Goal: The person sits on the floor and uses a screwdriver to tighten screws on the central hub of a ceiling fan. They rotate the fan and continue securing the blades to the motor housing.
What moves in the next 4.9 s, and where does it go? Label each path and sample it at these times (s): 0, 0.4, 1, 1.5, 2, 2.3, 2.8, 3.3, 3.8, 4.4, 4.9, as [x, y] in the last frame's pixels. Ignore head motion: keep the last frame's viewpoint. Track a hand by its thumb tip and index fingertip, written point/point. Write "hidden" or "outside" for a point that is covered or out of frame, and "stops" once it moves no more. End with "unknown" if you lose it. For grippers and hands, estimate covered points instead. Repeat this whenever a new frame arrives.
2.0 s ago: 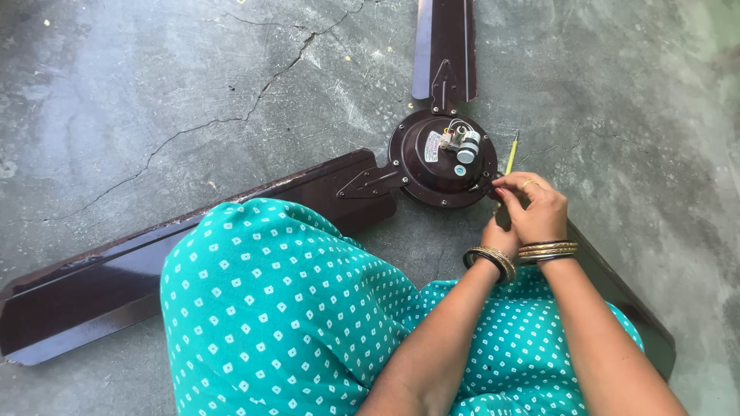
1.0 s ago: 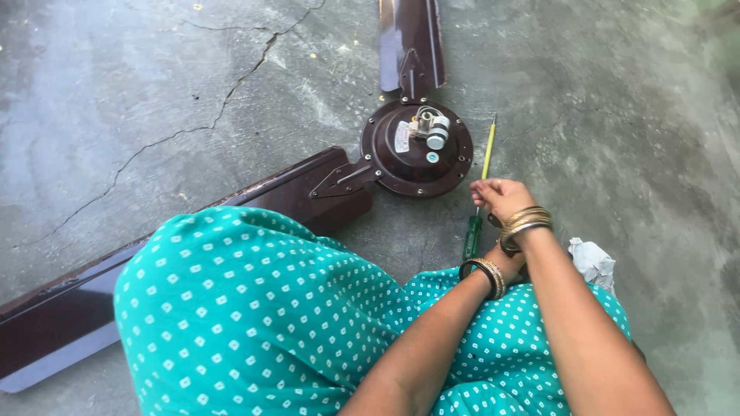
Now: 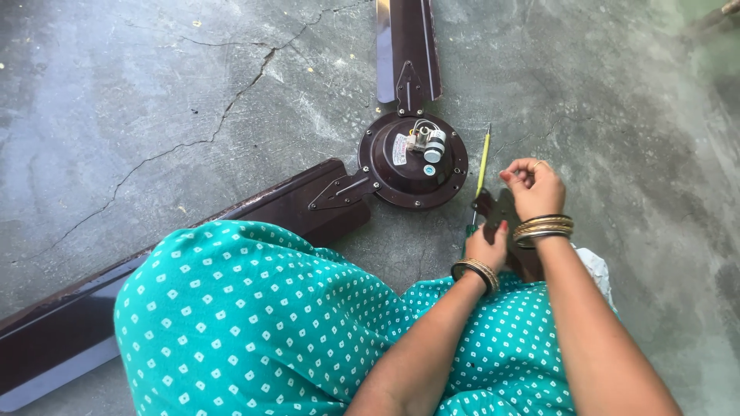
left hand: [506, 225]/[499, 228] [499, 207]/[496, 209] [496, 208]/[493, 212] [498, 212]/[496, 215] [496, 212]/[494, 213] stops
right hand: [504, 176]/[510, 173] [477, 196]/[481, 188] [471, 193]/[475, 185] [473, 194]/[476, 186] [471, 193]/[474, 185] [468, 193]/[471, 184] [467, 193]/[471, 184] [485, 182]/[480, 176] [475, 190]/[466, 183] stops

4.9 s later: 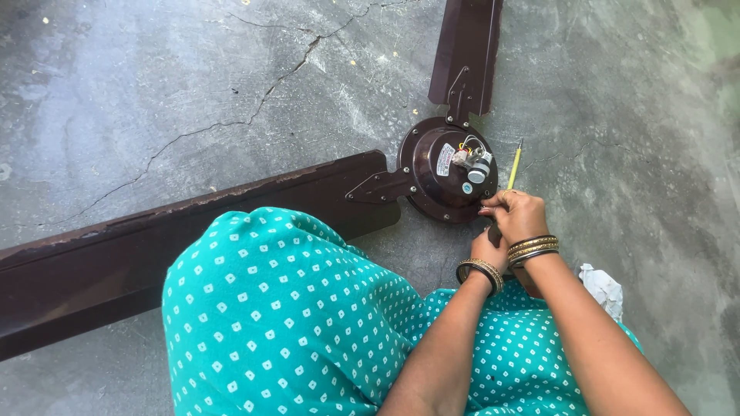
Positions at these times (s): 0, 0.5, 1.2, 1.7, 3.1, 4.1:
separate brown fan blade: [525, 280] [526, 280] [530, 289] [517, 284] [550, 289] [543, 287]
small silver screw: [482, 206] [483, 207] [484, 209] hidden [469, 219] [477, 219]
left hand: [508, 231]/[507, 230] [514, 232]/[510, 230] [511, 235]/[506, 234] [508, 235]/[503, 233] [500, 243]/[492, 234] [496, 247]/[487, 238]
right hand: [494, 206]/[488, 202] [485, 205]/[485, 201] [493, 207]/[502, 203] [488, 215]/[481, 205] [472, 220]/[490, 222] [468, 228]/[490, 216]

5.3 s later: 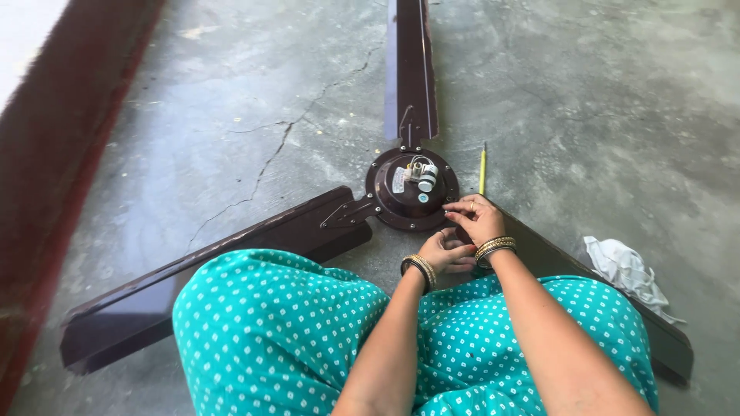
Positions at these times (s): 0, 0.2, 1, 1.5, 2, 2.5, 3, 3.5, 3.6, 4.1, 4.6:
separate brown fan blade: [555, 263] [557, 266] [555, 263] [541, 257] [542, 256] [533, 252] [544, 254] [533, 244] [534, 247] [538, 251] [515, 244]
left hand: [468, 247]/[460, 232] [455, 235]/[450, 232] [408, 214]/[402, 219] [407, 215]/[401, 221] [408, 216]/[402, 221] [408, 215]/[403, 220] [405, 216]/[396, 227] [407, 216]/[395, 228] [407, 216]/[391, 228] [407, 219]/[392, 231] [400, 222]/[392, 232]
right hand: [447, 216]/[448, 206] [447, 217]/[458, 216] [451, 214]/[459, 210] [447, 211]/[453, 205] [444, 209]/[456, 206] [439, 203]/[451, 206] [447, 206]/[448, 203] [439, 204]/[442, 196] [439, 205]/[443, 198] [439, 203]/[447, 200] [440, 208]/[439, 202]

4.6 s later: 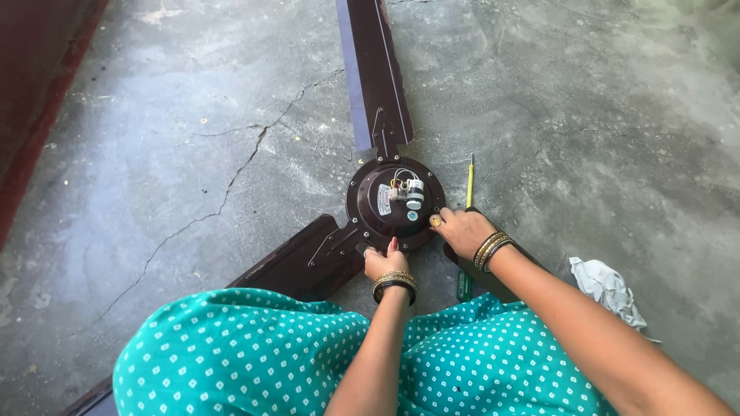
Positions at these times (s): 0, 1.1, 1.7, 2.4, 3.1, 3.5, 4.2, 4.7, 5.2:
separate brown fan blade: [520, 272] [539, 282] [561, 306] [496, 273] [496, 273] [496, 273] [552, 284] [562, 292] [572, 299]
left hand: [394, 239]/[385, 250] [394, 241]/[379, 246] [396, 240]/[385, 245] [397, 240]/[389, 251] [398, 239]/[390, 249] [399, 237]/[388, 248] [396, 236]/[384, 247] [402, 239]/[384, 254] [445, 228]/[448, 207]
right hand: [439, 228]/[438, 221] [437, 220]/[444, 226] [476, 230]/[485, 211] [444, 211]/[445, 201] [450, 203]/[446, 200] [453, 202]/[447, 199] [472, 210]/[479, 202] [454, 276]/[490, 207] [453, 276]/[490, 211]

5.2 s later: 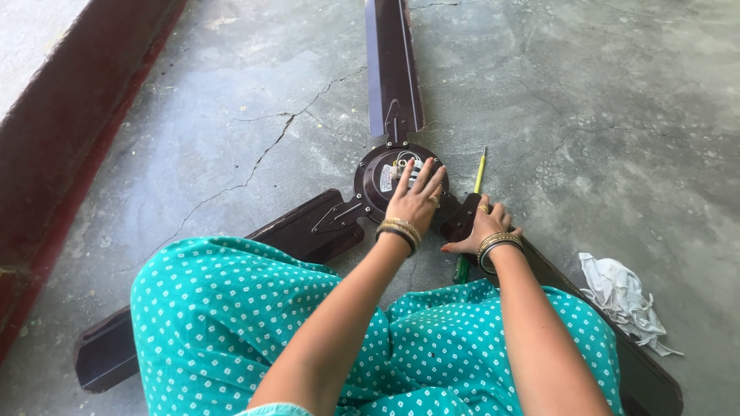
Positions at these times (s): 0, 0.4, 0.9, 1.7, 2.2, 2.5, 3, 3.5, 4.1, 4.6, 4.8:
separate brown fan blade: [557, 283] [554, 284] [554, 283] [509, 261] [581, 285] [580, 284] [579, 286] [580, 286] [582, 288] [587, 287] [587, 284]
right hand: [443, 254]/[488, 195] [442, 255]/[487, 196] [443, 256]/[488, 193] [505, 222]/[505, 223] [508, 207]/[507, 207] stops

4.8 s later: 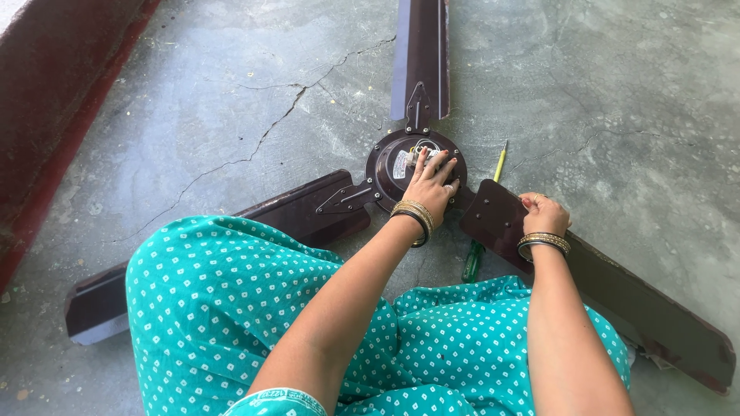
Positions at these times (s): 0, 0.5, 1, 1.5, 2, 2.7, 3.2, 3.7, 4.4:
brown ceiling fan (motor hub with blades): [416, 173] [416, 172] [416, 172] [414, 172] [418, 168] [424, 159] stops
separate brown fan blade: [601, 287] [591, 288] [584, 290] [580, 290] [587, 288] [542, 241] stops
left hand: [437, 200]/[456, 185] [439, 200]/[456, 184] [449, 194]/[455, 180] [447, 194]/[455, 179] [432, 195]/[461, 183] [348, 315]/[352, 298] [373, 304]/[382, 286] [359, 280]/[343, 265] [336, 287]/[331, 274]
right hand: [528, 200]/[522, 200] [523, 205]/[520, 206] [519, 211]/[518, 211] [517, 212]/[516, 212] [524, 202]/[517, 197] [366, 314]/[347, 307] [413, 268]/[409, 237] [404, 275]/[421, 235] [390, 265]/[427, 226]

